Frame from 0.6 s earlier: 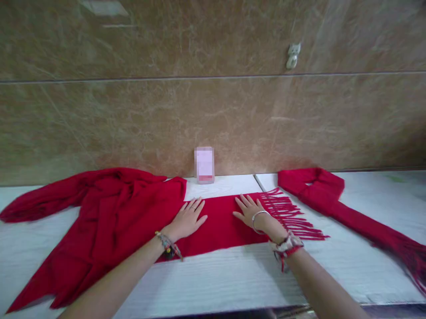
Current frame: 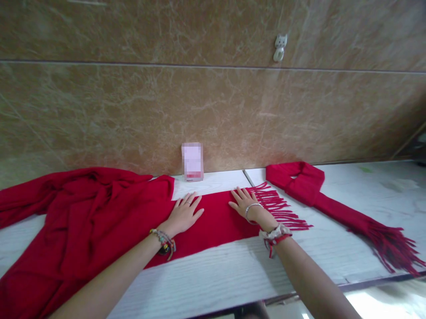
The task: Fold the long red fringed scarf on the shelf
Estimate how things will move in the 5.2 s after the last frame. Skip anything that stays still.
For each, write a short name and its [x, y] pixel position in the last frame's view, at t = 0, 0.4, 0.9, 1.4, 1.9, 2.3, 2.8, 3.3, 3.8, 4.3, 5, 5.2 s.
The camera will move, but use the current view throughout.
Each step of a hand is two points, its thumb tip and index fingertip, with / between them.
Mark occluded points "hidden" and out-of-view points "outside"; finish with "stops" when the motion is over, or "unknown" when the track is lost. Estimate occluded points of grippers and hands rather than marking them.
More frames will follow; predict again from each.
long red fringed scarf: [150, 217] [150, 217] [147, 232] [149, 233] [158, 224] [185, 214] [178, 212] [173, 210] [168, 213] [172, 216] stops
left hand: [201, 211]/[199, 198] [191, 206]/[194, 196] [184, 204]/[183, 202] [190, 200]/[191, 197] [199, 181]/[200, 178] [231, 166]/[233, 163] [247, 190]/[249, 189] [241, 217]/[244, 209] [227, 235]/[230, 233] [234, 248]/[234, 239] [220, 223]/[231, 209] [224, 228]/[235, 215]
right hand: [229, 204]/[231, 192] [221, 205]/[219, 193] [180, 248]/[183, 250] [188, 241]/[191, 246] [203, 233]/[195, 227] [263, 213]/[246, 201] [279, 226]/[265, 217] [271, 232]/[256, 220] [234, 202]/[230, 192] [251, 200]/[244, 195] [267, 224]/[264, 215] [272, 226]/[266, 221]

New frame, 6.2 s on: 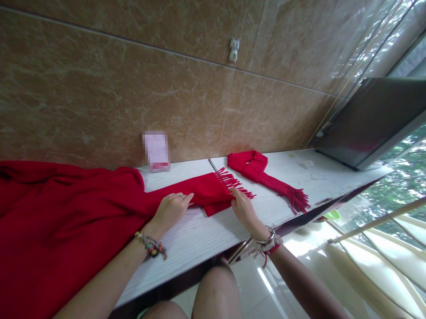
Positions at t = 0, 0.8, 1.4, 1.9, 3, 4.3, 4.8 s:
left hand: [185, 201]/[192, 196] [186, 199]/[195, 196] [187, 206]/[197, 205] [182, 203]/[192, 202] [187, 219]/[191, 222] [224, 208]/[226, 192] [227, 204]/[228, 191]
right hand: [236, 200]/[227, 192] [238, 202]/[226, 191] [237, 205]/[227, 199] [236, 203]/[226, 197] [240, 207]/[230, 201] [238, 208]/[229, 210] [237, 209]/[229, 211]

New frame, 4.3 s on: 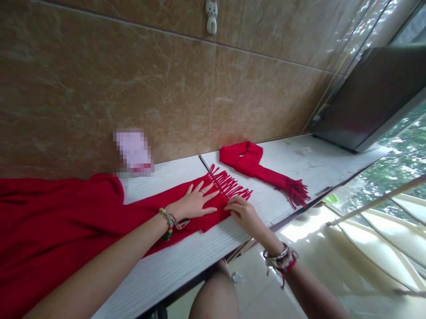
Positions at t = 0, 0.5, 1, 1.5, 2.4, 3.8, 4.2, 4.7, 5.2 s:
long red fringed scarf: [113, 220] [111, 220] [108, 223] [111, 218] [105, 210] [97, 215] [100, 217] stops
left hand: [215, 210]/[217, 192] [218, 205]/[220, 190] [199, 228]/[196, 202] [167, 220]/[184, 213] [155, 209]/[159, 206] [149, 211]/[168, 204] [175, 223]/[188, 219] [187, 227]/[193, 216] [192, 238]/[195, 215]
right hand: [231, 209]/[221, 212] [230, 211]/[221, 214] [212, 187]/[205, 187] [197, 189]/[194, 181] [180, 216]/[177, 203] [197, 191]/[194, 195] [205, 203]/[200, 211] [205, 207]/[202, 211] [185, 196]/[178, 192]

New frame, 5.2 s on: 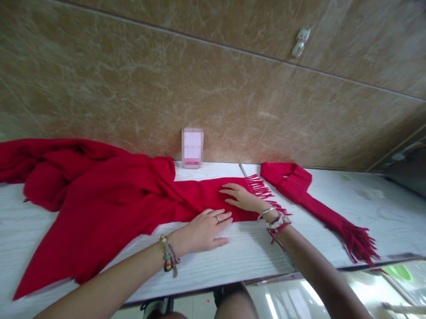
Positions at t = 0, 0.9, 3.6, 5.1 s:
left hand: [228, 242]/[233, 221] [229, 244]/[235, 223] [86, 174]/[80, 172] unknown
right hand: [225, 198]/[219, 192] [221, 176]/[220, 178] [225, 197]/[221, 186] [226, 195]/[221, 187]

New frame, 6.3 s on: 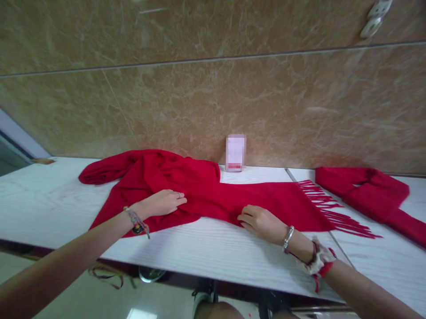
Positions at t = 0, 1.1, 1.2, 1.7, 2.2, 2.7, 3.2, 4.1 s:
long red fringed scarf: [200, 195] [207, 185] [207, 184] [207, 187] [207, 187] [206, 190] [205, 191] [198, 190]
left hand: [176, 203]/[185, 203] [220, 210]/[222, 214] [221, 209]/[222, 214] [221, 212]/[225, 214] [224, 212]/[227, 213] [224, 219]/[221, 223] [223, 219]/[221, 222] [216, 222]/[218, 224]
right hand: [241, 222]/[237, 221] [236, 226]/[239, 222] [238, 218]/[241, 221] [243, 214]/[240, 220] [246, 210]/[243, 219] [243, 216]/[241, 225] [240, 222]/[237, 224] [226, 181]/[223, 184]

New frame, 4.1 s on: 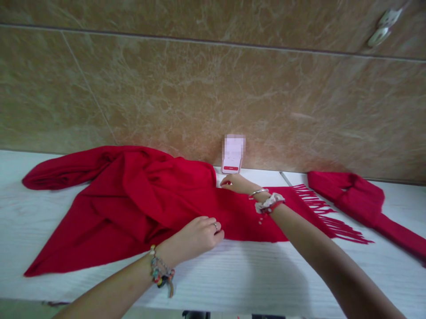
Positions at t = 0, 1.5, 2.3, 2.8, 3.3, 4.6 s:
left hand: [215, 235]/[217, 237] [214, 237]/[217, 240] [224, 209]/[224, 205] [225, 203]/[220, 189] [233, 205]/[229, 191] [232, 214]/[227, 193]
right hand: [224, 186]/[221, 188] [218, 186]/[218, 187] [233, 210]/[229, 195] [242, 203]/[244, 189] [248, 201]/[251, 188] [247, 235]/[245, 201]

